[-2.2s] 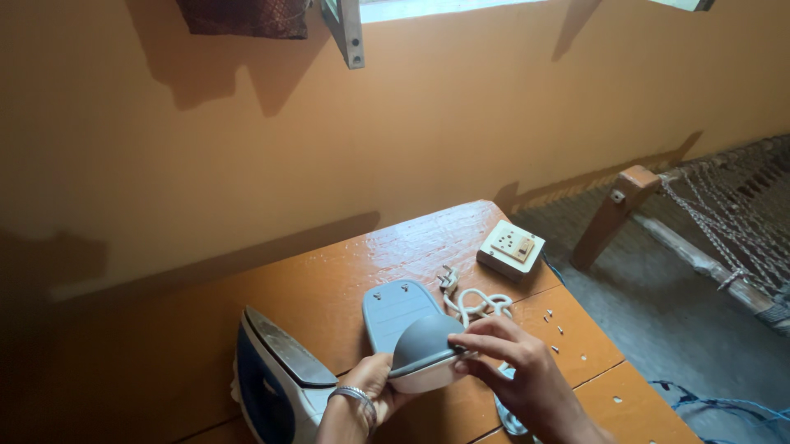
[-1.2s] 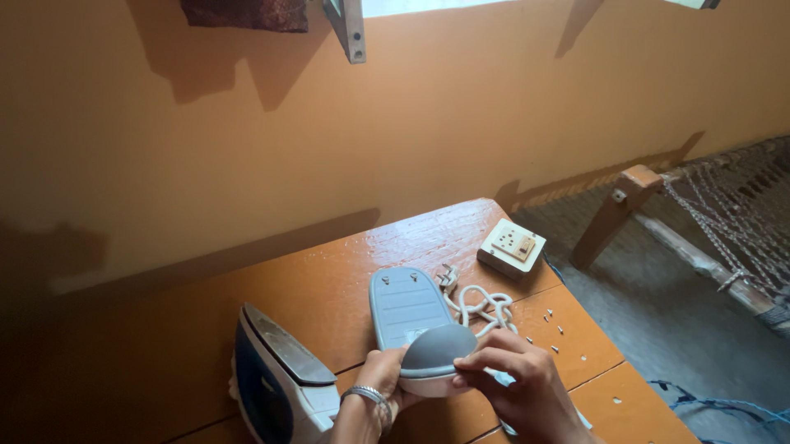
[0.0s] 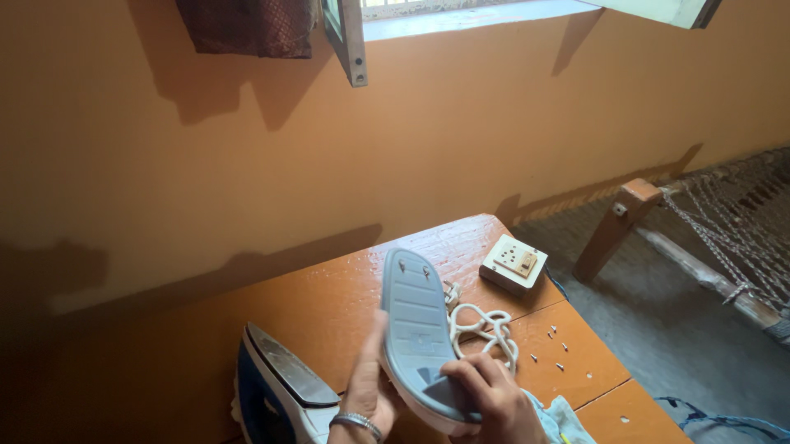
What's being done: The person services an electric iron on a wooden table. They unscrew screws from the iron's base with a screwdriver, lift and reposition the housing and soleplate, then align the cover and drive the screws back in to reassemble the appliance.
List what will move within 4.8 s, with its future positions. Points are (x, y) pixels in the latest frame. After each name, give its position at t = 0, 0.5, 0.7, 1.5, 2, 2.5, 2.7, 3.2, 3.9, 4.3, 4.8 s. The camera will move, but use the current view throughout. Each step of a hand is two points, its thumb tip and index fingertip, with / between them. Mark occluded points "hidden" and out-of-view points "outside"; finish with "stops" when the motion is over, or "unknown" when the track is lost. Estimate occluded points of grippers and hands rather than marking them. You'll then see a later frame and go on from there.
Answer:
white and grey iron base: (422, 342) (395, 327) (414, 329) (438, 364) (434, 364) (406, 354) (394, 331) (423, 325) (433, 346) stops
white power cord with plug: (480, 327) (480, 327) (480, 327) (480, 327) (480, 327) (473, 339) (463, 338) (349, 359) (355, 372) stops
light blue cloth: (558, 422) (558, 422) (558, 422) (558, 422) (558, 422) (558, 422) (558, 422) (558, 422) (541, 399) (606, 368) (601, 421)
left hand: (374, 315)/(409, 318) (345, 324)/(402, 321) (379, 331)/(394, 319) (428, 347)/(397, 341) (462, 387)/(391, 340) (394, 347)/(392, 346) (378, 322)/(384, 329) (412, 321)/(409, 334) (428, 334)/(417, 350) (435, 337)/(412, 355) (434, 337)/(423, 348)
right hand: (454, 427)/(446, 370) (406, 410)/(433, 350) (426, 404)/(454, 355) (455, 397)/(457, 387) (445, 405)/(448, 384) (476, 348)/(469, 360) (451, 379)/(442, 371) (431, 400)/(427, 384) (541, 396)/(532, 398) (630, 341)/(609, 346) (607, 414)/(599, 392)

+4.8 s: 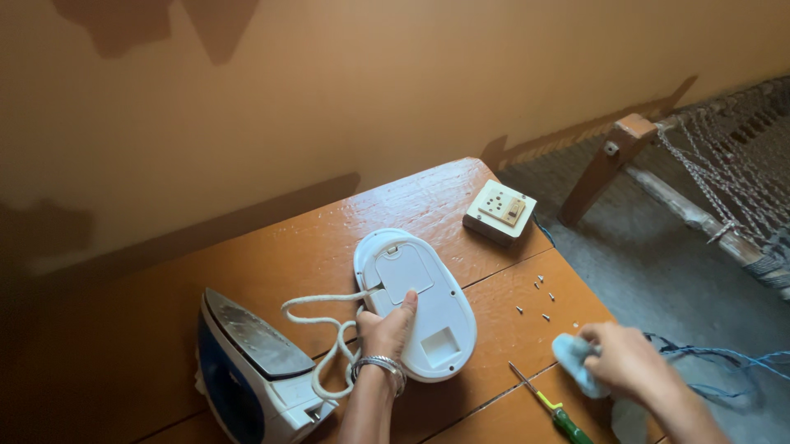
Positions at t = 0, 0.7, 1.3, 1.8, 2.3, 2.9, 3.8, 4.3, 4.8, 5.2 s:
light blue cloth: (585, 368) (604, 384) stops
small silver screw: (546, 317) (546, 317) (546, 317) hidden hidden (533, 314) (448, 360) (447, 362) (452, 353) (452, 353)
left hand: (415, 293)/(404, 304) (408, 295)/(393, 308) (431, 341)/(384, 323) (432, 342)/(385, 329) (435, 338)/(386, 328) stops
right hand: (589, 358)/(582, 337) (446, 350)/(451, 339) (444, 344)/(451, 353) (544, 318)/(539, 309) (546, 316)/(549, 317) (540, 316)/(538, 302) (455, 358)/(454, 349) (457, 360)/(450, 348) (485, 356)/(489, 354) (572, 432)/(565, 390)

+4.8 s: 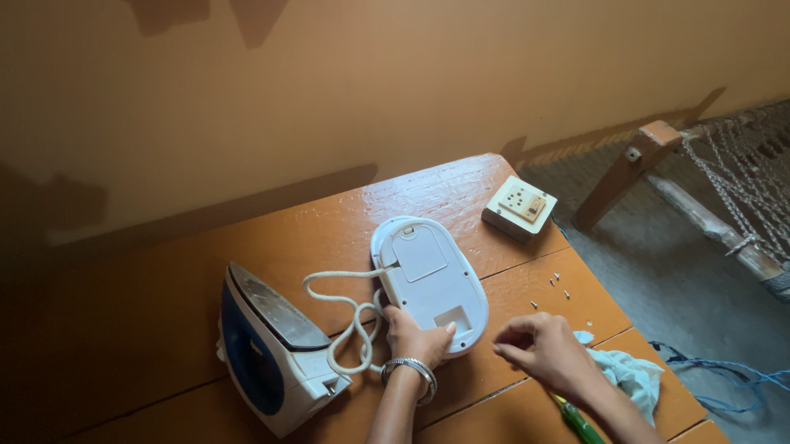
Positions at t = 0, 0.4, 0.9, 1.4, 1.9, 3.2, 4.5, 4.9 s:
white and grey iron base: (430, 286) (428, 285) (425, 270) stops
green and yellow screwdriver: (569, 411) (565, 407) (556, 299) (528, 318) (516, 321) (488, 324) (481, 331) (478, 331)
left hand: (452, 327)/(404, 313) (450, 325)/(399, 310) (449, 309)/(404, 300) (450, 311)/(403, 300) (453, 309)/(403, 299) stops
right hand: (496, 348)/(500, 347) (576, 430)/(572, 389) (564, 308)/(559, 286) (520, 321)/(518, 302) (511, 327)/(504, 308) (481, 318)/(481, 301) (487, 337)/(495, 328) (498, 339)/(492, 319)

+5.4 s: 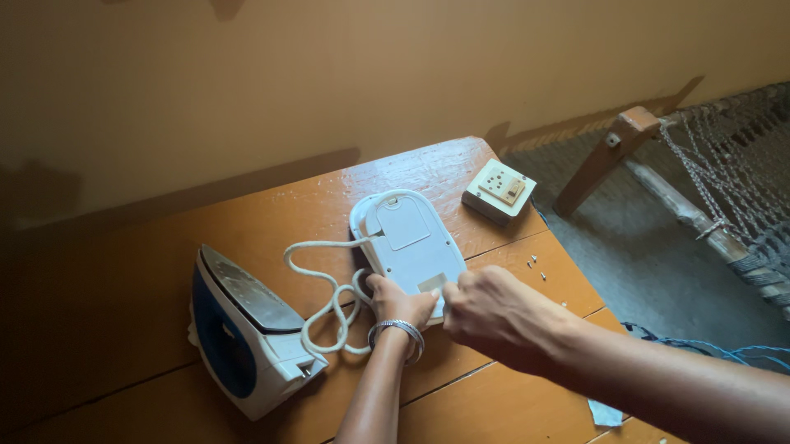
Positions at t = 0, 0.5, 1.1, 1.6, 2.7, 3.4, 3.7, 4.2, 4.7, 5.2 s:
white and grey iron base: (409, 254) (410, 254) (413, 254) (416, 251) (429, 248) (427, 250) (426, 250) (427, 249) (426, 250) (430, 229)
green and yellow screwdriver: (457, 311) (454, 314) (460, 311) (483, 310) (492, 314) (488, 309) (476, 311) (477, 309) (487, 305) (525, 241)
left hand: (437, 291)/(386, 282) (437, 292)/(388, 284) (441, 291)/(392, 281) (450, 286)/(398, 275) (449, 292)/(404, 271) (450, 291)/(401, 269) (449, 293)/(400, 272) (452, 291)/(403, 270) (450, 292)/(401, 269) (446, 258)/(421, 249)
right hand: (483, 323)/(487, 320) (485, 335)/(474, 321) (497, 328)/(487, 314) (485, 331)/(481, 292) (483, 309)/(516, 327) (474, 308)/(498, 299) (502, 328)/(501, 315) (498, 327)/(494, 305) (472, 306)/(496, 305) (526, 236)/(531, 259)

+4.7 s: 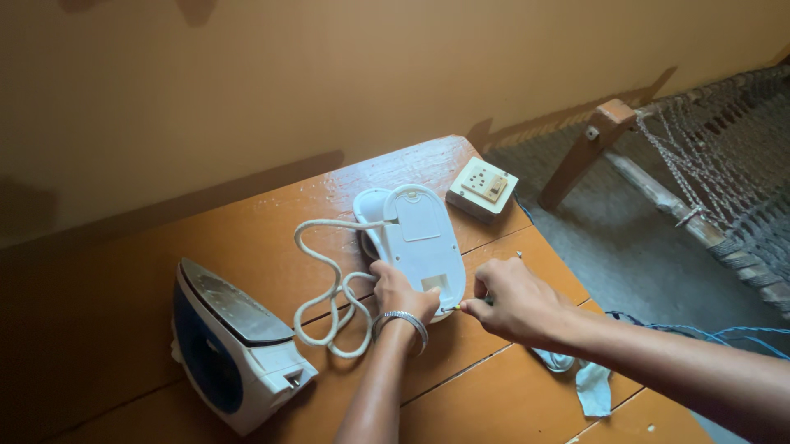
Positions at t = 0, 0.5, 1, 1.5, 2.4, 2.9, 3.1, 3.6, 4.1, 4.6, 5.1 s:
white and grey iron base: (412, 250) (415, 230) (392, 206) (400, 211) (398, 279) (420, 276) (433, 275) (427, 276) (423, 279) stops
green and yellow screwdriver: (473, 305) (508, 238) (479, 240) (487, 229) (492, 340) (477, 364) stops
small silver screw: hidden (495, 283) (495, 283) (495, 283) (495, 283) (495, 283) (495, 286) (473, 289) (460, 296) (469, 286) (482, 297)
left hand: (438, 292)/(389, 271) (432, 258)/(407, 250) (385, 202)/(391, 197) (404, 211)/(400, 203) (409, 306)/(366, 287) (443, 305)/(376, 274) (452, 308)/(384, 263) (447, 306)/(381, 267) (445, 308)/(378, 271) (438, 308)/(374, 271) (435, 309)/(374, 272)
right hand: (460, 305)/(484, 303) (510, 233)/(516, 255) (451, 228)/(442, 235) (447, 231)/(448, 238) (482, 353)/(499, 339) (500, 287)/(499, 277) (499, 289)/(497, 290) (479, 289)/(480, 298) (460, 298)/(465, 303) (476, 289)/(474, 298) (484, 299)/(486, 310)

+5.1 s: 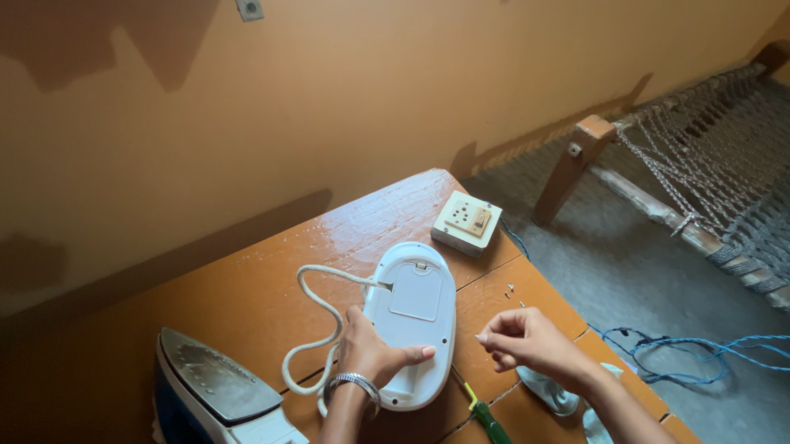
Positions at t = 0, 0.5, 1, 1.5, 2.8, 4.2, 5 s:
green and yellow screwdriver: (479, 408) (479, 408) (479, 408) (495, 372) (492, 342) (494, 356) (499, 353)
small silver screw: (478, 337) (479, 336) (489, 350) (496, 342) hidden hidden hidden
left hand: (430, 354)/(365, 319) (436, 354)/(368, 320) (440, 357)/(371, 323) (437, 354)/(370, 319) (440, 351)/(370, 321) (450, 347)/(374, 313) (446, 346)/(375, 311)
right hand: (481, 337)/(484, 348) (482, 337)/(489, 347) (490, 356)/(496, 348) (506, 395)/(512, 382) (492, 341)/(510, 348) (500, 362)/(509, 360) (493, 345)/(517, 367)

